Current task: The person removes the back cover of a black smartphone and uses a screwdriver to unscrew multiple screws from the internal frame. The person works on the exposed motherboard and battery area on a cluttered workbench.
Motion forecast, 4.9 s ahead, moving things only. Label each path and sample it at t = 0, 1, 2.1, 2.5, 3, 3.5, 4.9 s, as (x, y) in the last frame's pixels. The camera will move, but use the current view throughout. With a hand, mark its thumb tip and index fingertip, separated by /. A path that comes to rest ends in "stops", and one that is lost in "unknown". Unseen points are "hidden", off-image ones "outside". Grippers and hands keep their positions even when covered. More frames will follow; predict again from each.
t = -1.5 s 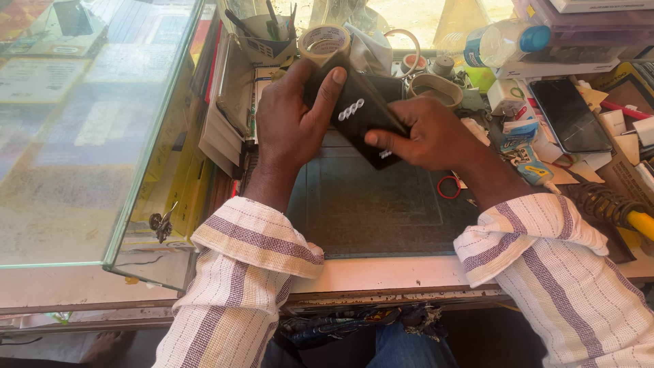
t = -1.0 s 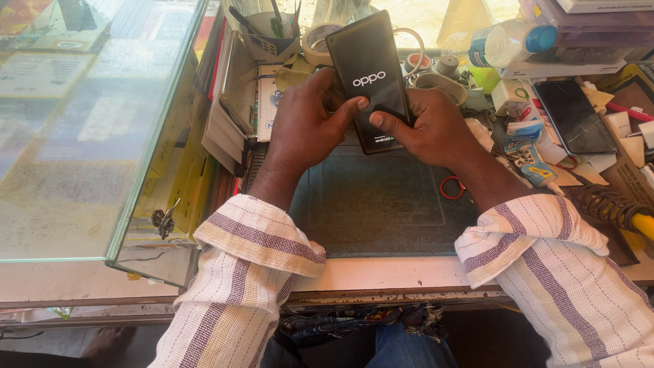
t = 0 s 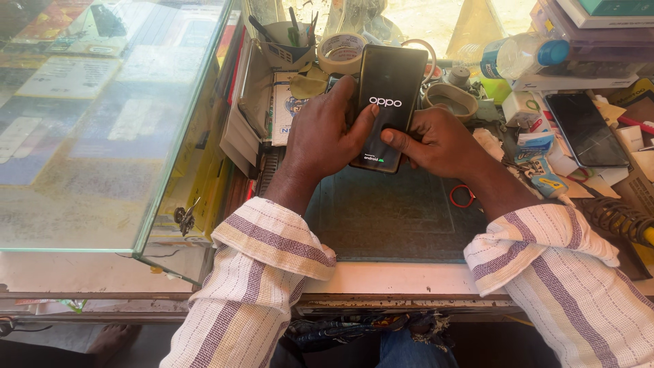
black smartphone: (385, 108) (384, 102) (364, 116) (389, 126) (390, 150) (384, 164) (394, 102)
dark phone back cover: hidden hidden (364, 118) (389, 126) (390, 150) (384, 164) (394, 102)
left hand: (373, 107)/(356, 106) (374, 104)/(350, 115) (376, 120)/(378, 93) (368, 114)/(381, 96) (375, 132)/(375, 127) (379, 145)/(375, 141) (365, 98)/(369, 89)
right hand: (384, 137)/(388, 149) (397, 128)/(389, 131) (381, 163)/(393, 98) (415, 116)/(402, 111) (409, 127)/(401, 124) (401, 154)/(393, 145) (425, 96)/(417, 92)

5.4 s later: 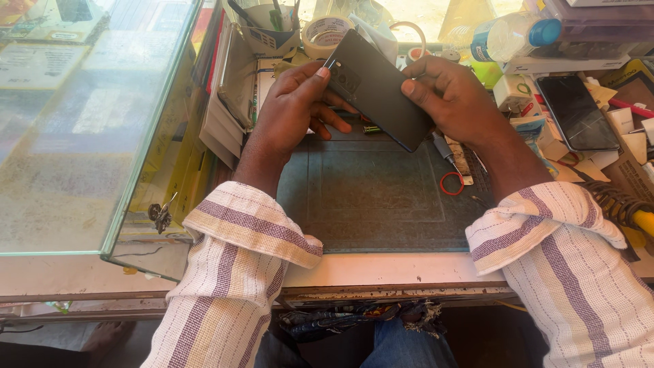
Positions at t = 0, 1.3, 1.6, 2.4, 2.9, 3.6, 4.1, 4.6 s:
black smartphone: (379, 90) (382, 134) (384, 134) (375, 134) (369, 148) (363, 171) (366, 171) (366, 176)
dark phone back cover: (379, 90) (381, 135) (382, 135) (374, 134) (368, 149) (363, 171) (365, 172) (366, 177)
left hand: (324, 67)/(348, 69) (365, 111)/(369, 98) (358, 98)/(369, 97) (357, 92)/(366, 93) (356, 110)/(352, 107) (356, 164)/(342, 152) (359, 201)/(347, 149) (358, 205)/(347, 154)
right hand: (407, 87)/(403, 84) (382, 136)/(385, 124) (382, 135)/(387, 124) (382, 131)/(394, 127) (391, 161)/(389, 149) (405, 143)/(397, 142) (407, 150)/(404, 148) (409, 150)/(409, 159)

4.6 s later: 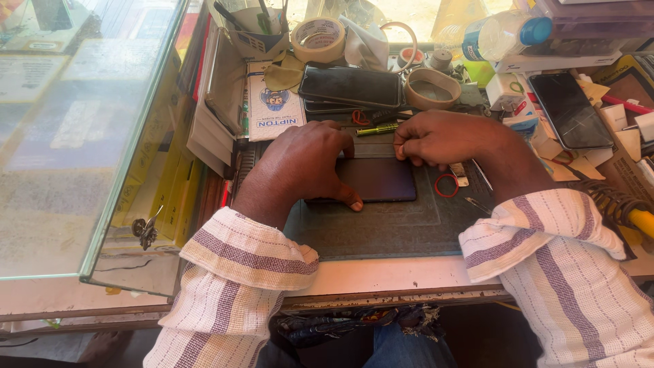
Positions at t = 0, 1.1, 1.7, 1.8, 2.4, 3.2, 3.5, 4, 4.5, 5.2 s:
black smartphone: (362, 181) (363, 182) (364, 181) (364, 182) (364, 183) (365, 177) (363, 181) (363, 181) (363, 181) (382, 195)
dark phone back cover: (362, 181) (364, 182) (365, 181) (366, 181) (366, 182) (369, 173) (372, 137) (283, 76) (273, 104) (266, 118)
grey precision screwdriver: hidden hidden hidden hidden hidden hidden (442, 155) (442, 155) (438, 146) (418, 85)
left hand: (354, 211)/(342, 159) (372, 211)/(358, 163) (368, 207)/(359, 164) (369, 205)/(360, 165) (366, 208)/(358, 168) (369, 203)/(361, 159) (364, 144)/(360, 127) (264, 95)/(268, 74) (300, 134)/(281, 117) (373, 225)/(378, 172)
right hand: (405, 152)/(405, 161) (405, 151)/(404, 161) (405, 149)/(403, 159) (403, 151)/(401, 160) (401, 152)/(400, 159) (394, 149)/(394, 144) (402, 118)/(396, 114) (401, 103)/(401, 95) (429, 150)/(451, 140) (418, 96)/(411, 64)

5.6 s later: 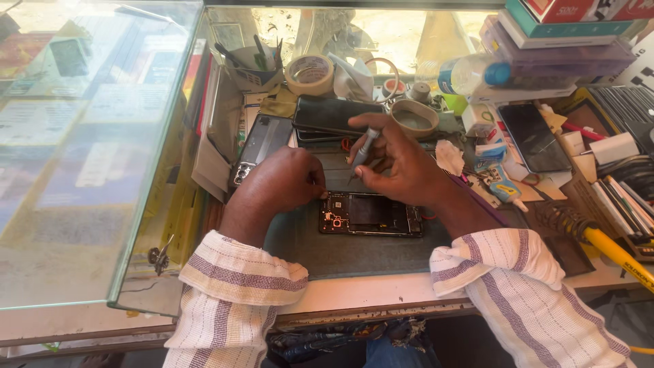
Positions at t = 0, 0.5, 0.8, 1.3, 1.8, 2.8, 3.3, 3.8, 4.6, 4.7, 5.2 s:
left hand: (319, 195)/(319, 189) (316, 201)/(313, 194) (316, 203)/(313, 194) (315, 201)/(314, 193) (314, 200)/(315, 191) (328, 224)/(324, 188) (325, 224)/(324, 191) (326, 225)/(323, 192) (325, 225)/(323, 190) (326, 223)/(324, 189) (324, 204)/(320, 177)
right hand: (361, 173)/(355, 123) (359, 183)/(348, 142) (352, 187)/(349, 150) (353, 180)/(342, 143) (371, 175)/(338, 131) (359, 181)/(336, 139) (356, 173)/(336, 134) (364, 174)/(333, 142) (354, 177)/(343, 141) (353, 177)/(340, 138) (357, 174)/(344, 136)

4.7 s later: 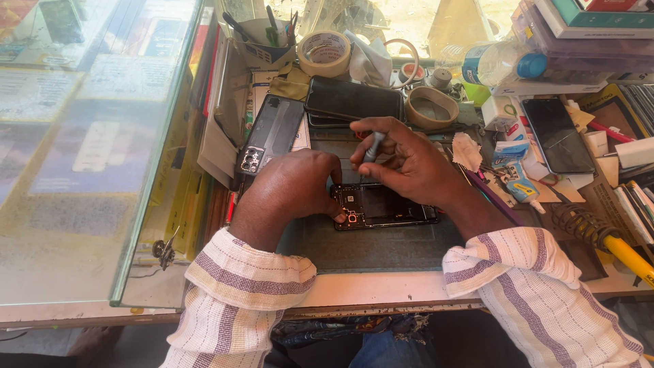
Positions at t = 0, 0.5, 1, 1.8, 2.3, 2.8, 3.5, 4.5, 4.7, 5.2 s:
grey precision screwdriver: (371, 153) (372, 152) (374, 151) (371, 158) (370, 154) (367, 154) (370, 151) (364, 159) (360, 161) (358, 161)
left hand: (334, 220)/(334, 183) (334, 199)/(330, 169) (333, 201)/(326, 172) (334, 203)/(327, 171) (332, 203)/(325, 171) (331, 200)/(324, 171) stops
right hand: (366, 172)/(355, 128) (371, 168)/(360, 127) (373, 166)/(364, 124) (370, 172)/(349, 128) (363, 169)/(350, 120) (358, 171)/(349, 121) (371, 167)/(366, 103) (354, 168)/(344, 132) (357, 176)/(338, 135) (383, 169)/(337, 139)

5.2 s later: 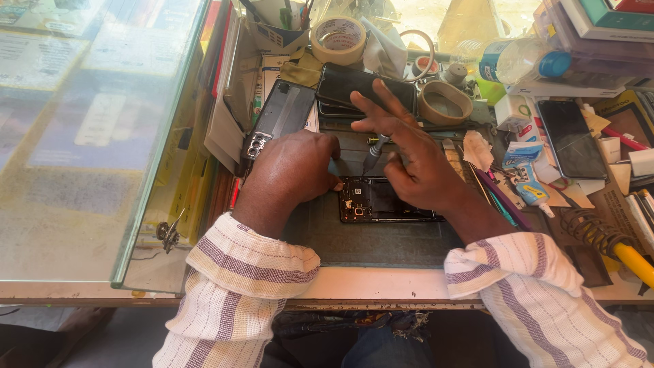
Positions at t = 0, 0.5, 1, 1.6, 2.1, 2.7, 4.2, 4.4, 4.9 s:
grey precision screwdriver: (373, 153) (375, 150) (377, 149) (376, 148) (375, 151) (379, 146) (396, 125) (396, 128) (394, 134)
left hand: (336, 189)/(332, 159) (337, 189)/(333, 159) (337, 192)/(331, 160) (337, 190)/(330, 160) (339, 189)/(331, 159) (338, 186)/(324, 157) (297, 126)/(299, 127) (293, 114)/(286, 114) (301, 142)/(293, 127)
right hand: (397, 162)/(353, 128) (393, 161)/(355, 118) (394, 165)/(357, 116) (377, 166)/(357, 114) (395, 161)/(358, 117) (373, 165)/(367, 99) (386, 136)/(402, 80) (385, 138)/(399, 81) (383, 145)/(392, 89)

